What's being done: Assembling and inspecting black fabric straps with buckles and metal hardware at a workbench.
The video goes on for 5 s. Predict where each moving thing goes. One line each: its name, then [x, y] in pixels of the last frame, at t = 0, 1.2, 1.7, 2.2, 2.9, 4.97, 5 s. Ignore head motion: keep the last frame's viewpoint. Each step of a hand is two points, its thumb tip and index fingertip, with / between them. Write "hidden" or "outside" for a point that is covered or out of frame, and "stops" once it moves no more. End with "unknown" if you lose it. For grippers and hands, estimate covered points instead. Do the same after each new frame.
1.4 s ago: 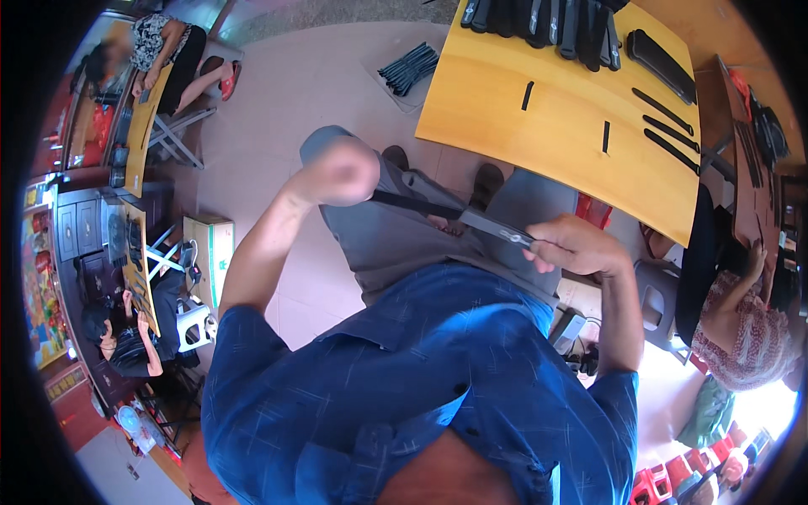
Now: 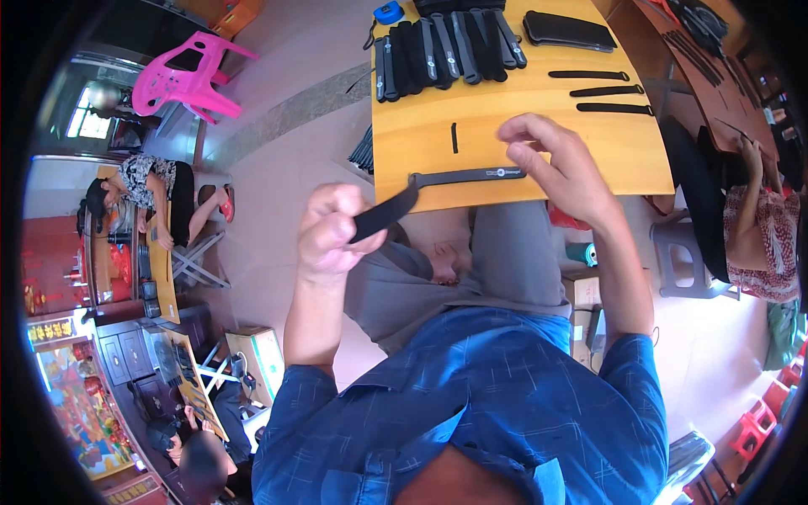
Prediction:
grey-black logo strap: [467, 175] [470, 176] [478, 179] [502, 174] [453, 209] [475, 181] [475, 181]
left hand: [339, 219]/[332, 231] [462, 199]/[456, 175] [462, 193]/[458, 175] [493, 218]/[492, 210] [431, 186]/[432, 204] [426, 191]/[432, 182] [426, 191]/[432, 181]
right hand: [505, 154]/[511, 135] [616, 153]/[626, 138] [616, 150]/[626, 129] [505, 178]/[491, 165] [465, 218]/[461, 207] [443, 190]/[442, 183] [443, 190]/[442, 183]

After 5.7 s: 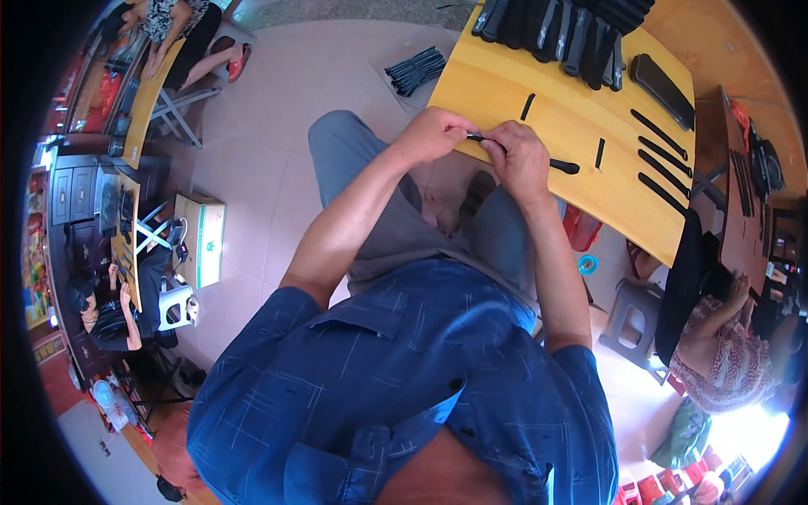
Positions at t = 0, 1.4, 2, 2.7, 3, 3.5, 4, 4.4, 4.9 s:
grey-black logo strap: [520, 151] [553, 149] [566, 164] [556, 151] [548, 147] [553, 168] [563, 176] stops
left hand: [465, 132]/[476, 129] [479, 137]/[490, 131] [487, 168]/[499, 166] [475, 169]/[490, 159] [475, 173]/[488, 164] [472, 172]/[488, 160] [482, 169]/[498, 166] [488, 175]/[503, 174] [488, 173]/[502, 169]
right hand: [486, 143]/[488, 137] [498, 162]/[500, 157] [496, 170]/[489, 174] [488, 166]/[487, 166] [485, 175]/[482, 176] [487, 172]/[493, 169] [494, 177]/[495, 178] [496, 181]/[493, 180] [501, 179]/[501, 172]

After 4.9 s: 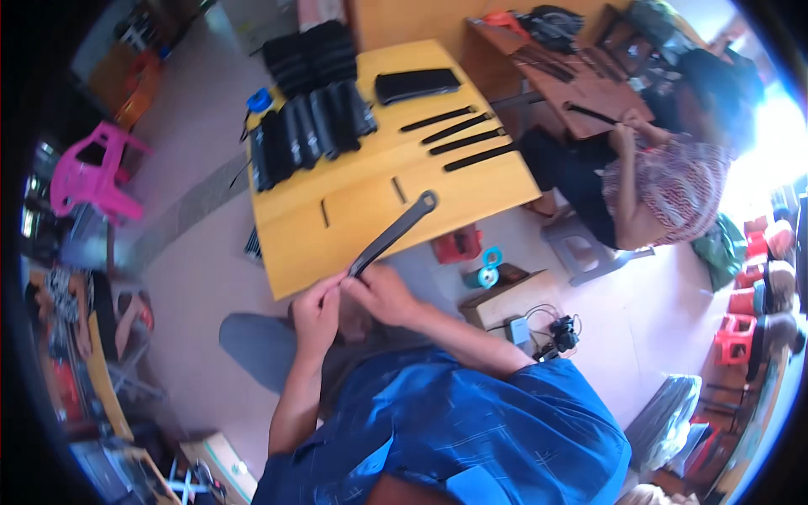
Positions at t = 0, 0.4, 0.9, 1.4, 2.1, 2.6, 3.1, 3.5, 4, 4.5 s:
grey-black logo strap: [391, 235] [381, 231] [371, 224] [340, 258] [327, 253] [298, 269] [380, 292] [332, 202] [310, 185] [300, 191]
grey-black logo strap: hidden hidden hidden hidden hidden hidden [270, 348] [189, 380] [210, 344] [285, 318]
left hand: [335, 286]/[342, 274] [337, 287]/[346, 275] [336, 295]/[339, 289] [353, 326]/[344, 322] [351, 317]/[349, 318] [346, 323]/[335, 328] [211, 374]/[215, 378] [165, 394]/[163, 382] [192, 362]/[202, 367] [277, 318]/[278, 338]
right hand: [347, 281]/[346, 275] [349, 287]/[352, 277] [345, 294]/[350, 292] [352, 323]/[361, 331] [364, 317]/[364, 324] [350, 314]/[360, 326] [457, 266]/[448, 270] [390, 196]/[402, 200] [344, 170]/[366, 166] [310, 284]/[293, 270]

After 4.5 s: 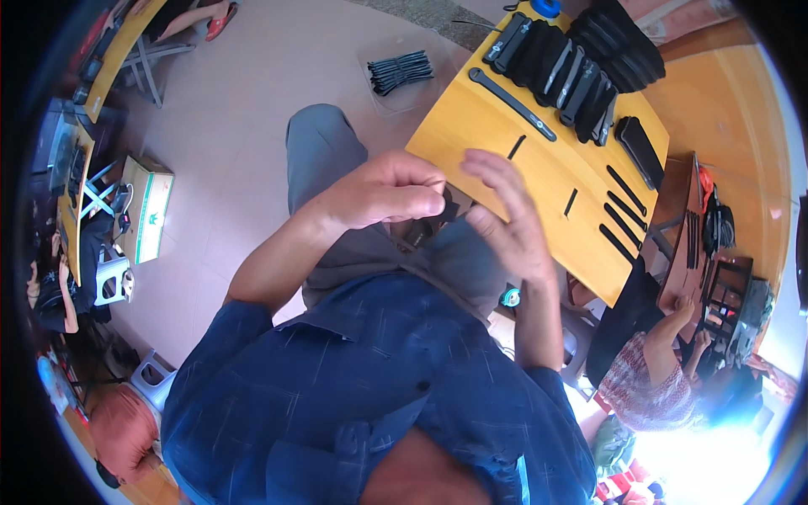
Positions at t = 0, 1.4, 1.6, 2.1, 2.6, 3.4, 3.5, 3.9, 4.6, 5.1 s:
grey-black logo strap: [444, 206] [558, 237] [541, 224] [531, 185] [547, 160] [538, 163] [538, 164] [538, 164] [540, 164] [545, 160]
left hand: [437, 197]/[409, 210] [467, 114]/[478, 97] [489, 181]/[488, 190] [501, 162]/[494, 176] [515, 128]/[510, 133] [504, 126]/[493, 125] [506, 127]/[494, 126] [505, 130]/[496, 129] [503, 132]/[495, 132] [508, 155]/[522, 127]
right hand: [477, 195]/[478, 167] [580, 252]/[584, 246] [571, 235]/[570, 234] [579, 220]/[575, 208] [586, 192]/[584, 191] [580, 197]/[579, 195] [581, 197]/[579, 195] [581, 198]/[579, 196] [578, 196]/[580, 194] [576, 195]/[589, 185]

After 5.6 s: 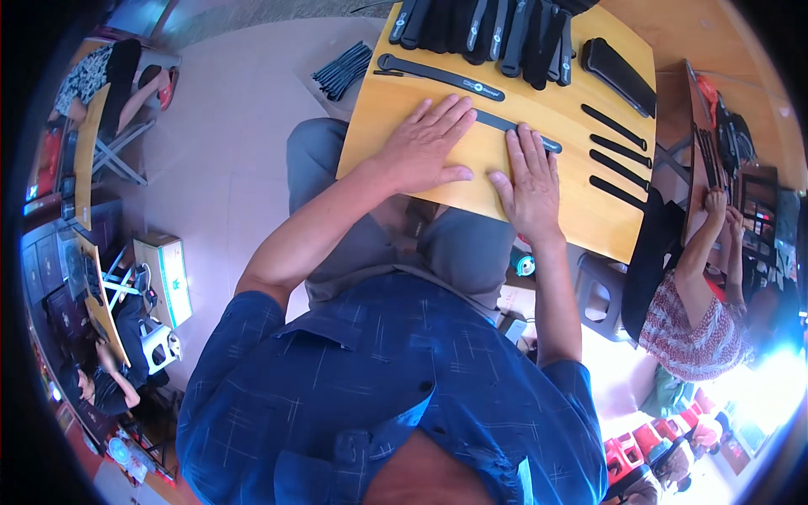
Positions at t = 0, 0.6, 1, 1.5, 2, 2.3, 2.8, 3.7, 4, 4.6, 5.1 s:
grey-black logo strap: [619, 193] [619, 193] [619, 193] [617, 204] [590, 250] [559, 254] [518, 190] [500, 133] stops
left hand: [468, 171]/[472, 112] [468, 170]/[470, 111] [472, 160]/[474, 105] [500, 293]/[523, 260] [493, 283]/[513, 257] [492, 239]/[502, 204] [456, 189]/[463, 187] [440, 114]/[434, 120] stops
right hand: [489, 173]/[514, 133] [515, 171]/[551, 141] [517, 166]/[553, 140] [584, 198]/[602, 184] [569, 251]/[576, 245] [576, 252]/[582, 243] [561, 193]/[561, 187] [561, 156]/[555, 166] stops

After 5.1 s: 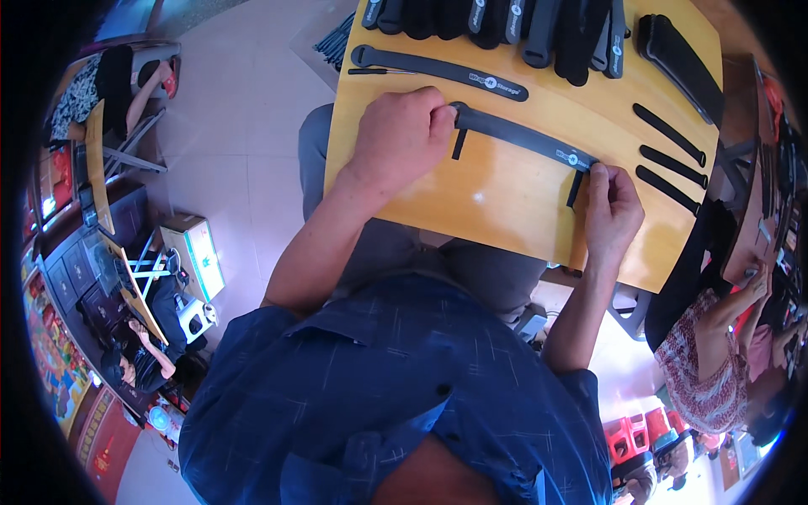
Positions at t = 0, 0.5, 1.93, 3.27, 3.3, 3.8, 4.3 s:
grey-black logo strap: [668, 189] [668, 189] [668, 189] [673, 184] [673, 187] [609, 257] [544, 256]
left hand: [449, 111]/[436, 118] [448, 113]/[434, 124] [498, 184]/[494, 103] [440, 156]/[444, 90] [440, 159]/[446, 95] [456, 255]/[472, 220] [482, 258]/[492, 246]
right hand: [598, 165]/[591, 172] [595, 164]/[591, 175] [546, 182]/[584, 136] [631, 178]/[660, 161] [633, 179]/[659, 164] [571, 259]/[599, 244] [565, 260]/[579, 254]

